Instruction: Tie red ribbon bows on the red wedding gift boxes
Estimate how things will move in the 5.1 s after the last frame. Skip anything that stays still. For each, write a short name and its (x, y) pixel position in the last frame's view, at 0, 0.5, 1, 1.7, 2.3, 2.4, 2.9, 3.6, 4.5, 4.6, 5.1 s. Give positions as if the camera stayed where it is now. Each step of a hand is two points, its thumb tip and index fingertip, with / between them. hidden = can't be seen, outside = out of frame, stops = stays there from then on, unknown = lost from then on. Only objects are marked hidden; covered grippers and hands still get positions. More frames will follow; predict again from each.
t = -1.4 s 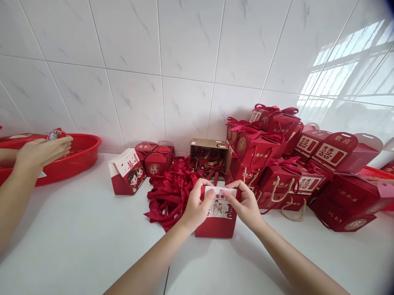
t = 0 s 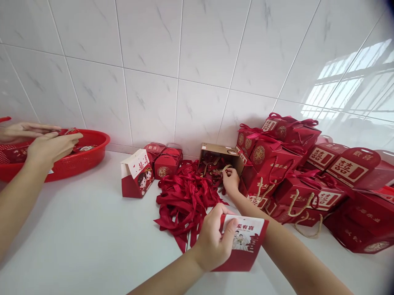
red gift box with white wedding-couple flap: (240, 243) (244, 241) (321, 261) (327, 265) (340, 278) (339, 277) (281, 221) (300, 221) (307, 226) (309, 226) (296, 223)
dark red handle strap: (225, 174) (247, 194) (316, 226) (330, 237) (353, 248) (352, 247) (349, 212) (315, 235) (317, 234) (311, 235) (273, 203)
left hand: (234, 220)/(233, 223) (240, 214)/(238, 218) (300, 240)/(315, 245) (305, 245)/(329, 253) (315, 248)/(326, 250) (313, 243)/(322, 247) (269, 186)/(270, 186) (290, 212)/(305, 211) (297, 216)/(318, 217) (303, 220)/(318, 218) (279, 208)/(265, 185)
right hand: (224, 168)/(225, 167) (248, 184)/(245, 177) (303, 212)/(314, 202) (322, 225)/(335, 216) (342, 243)/(364, 231) (334, 234)/(356, 224) (356, 224)/(388, 220) (306, 227)/(313, 220) (304, 219)/(314, 190) (303, 219)/(307, 196) (299, 209)/(316, 216)

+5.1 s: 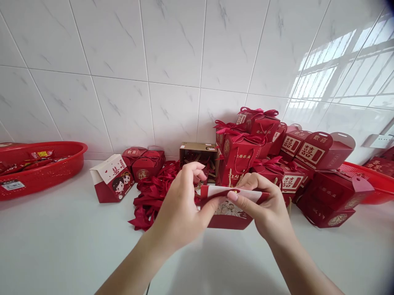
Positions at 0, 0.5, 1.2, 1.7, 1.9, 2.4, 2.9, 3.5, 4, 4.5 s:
red gift box with white wedding-couple flap: (229, 207) (232, 208) (234, 211) (223, 222) (233, 218) (239, 214) (236, 210) (233, 208) (236, 202) (229, 207)
dark red handle strap: (212, 193) (210, 196) (207, 189) (208, 228) (215, 224) (219, 218) (225, 232) (225, 235) (221, 228) (219, 207)
left hand: (219, 196)/(208, 177) (208, 204)/(203, 204) (185, 185)/(189, 191) (208, 199)/(216, 199) (216, 211)/(229, 209) (225, 210)/(237, 208) (222, 220)/(238, 221) (223, 227)/(242, 213) (221, 224)/(232, 203) (210, 201)/(217, 194)
right hand: (229, 195)/(247, 199) (237, 191)/(255, 195) (233, 198)/(252, 200) (220, 236)/(236, 236) (223, 229)/(241, 229) (227, 222)/(246, 223) (230, 217)/(234, 211) (236, 225)/(238, 220) (238, 219)/(241, 217) (229, 208)/(225, 199)

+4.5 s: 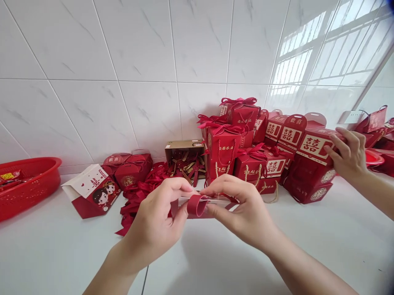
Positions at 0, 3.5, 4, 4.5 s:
red gift box with cartoon bride and groom faces: (92, 192) (92, 192) (92, 192) (82, 193)
left hand: (188, 202)/(192, 194) (242, 246)/(242, 237) (145, 177)/(138, 181) (80, 184)/(66, 187)
right hand: (207, 206)/(201, 198) (275, 94)/(271, 92) (194, 182)/(189, 181) (191, 197)/(190, 194)

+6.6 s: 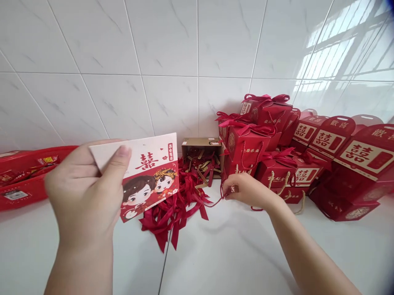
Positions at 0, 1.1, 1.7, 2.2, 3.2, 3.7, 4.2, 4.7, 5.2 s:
red gift box with cartoon bride and groom faces: hidden (243, 268) (233, 238) (214, 199) (227, 196) (221, 198) (222, 201) (226, 201) (224, 203)
dark red handle strap: (220, 197) (263, 252) (242, 237) (214, 240) (207, 226) (185, 175) (200, 209) (201, 200) (209, 218)
right hand: (229, 198)/(225, 199) (260, 232)/(264, 230) (260, 203)/(277, 201) (233, 203)/(240, 204) (226, 185)/(242, 189) (221, 208)/(227, 216) (221, 212)/(228, 222) (218, 212)/(230, 217) (220, 213)/(230, 209)

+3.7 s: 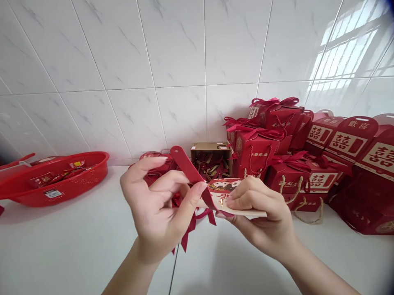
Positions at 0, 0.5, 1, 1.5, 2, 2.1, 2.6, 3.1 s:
red gift box with cartoon bride and groom faces: (228, 199) (229, 201) (233, 202) (231, 203) (240, 230) (240, 231) (240, 235) (243, 216)
dark red handle strap: (194, 176) (208, 208) (209, 200) (216, 216) (218, 222) (219, 223) (220, 219) (216, 218)
left hand: (200, 187)/(181, 163) (207, 197)/(222, 195) (214, 194)/(222, 191) (225, 211)/(225, 201) (233, 226)/(227, 189) (233, 227)/(225, 190) (234, 214)/(225, 201) (227, 211)/(235, 202)
right hand: (228, 208)/(233, 216) (228, 212)/(235, 221) (225, 212)/(236, 217) (227, 213)/(236, 209) (228, 216)/(230, 206) (228, 216)/(231, 206) (227, 225)/(246, 215) (231, 218)/(252, 228)

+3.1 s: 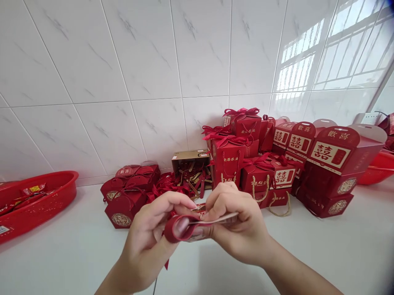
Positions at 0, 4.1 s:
red gift box with cartoon bride and groom faces: (203, 221) (263, 144)
left hand: (189, 219)/(196, 210) (142, 204)/(122, 197)
right hand: (194, 225)/(211, 231) (198, 215)/(200, 218)

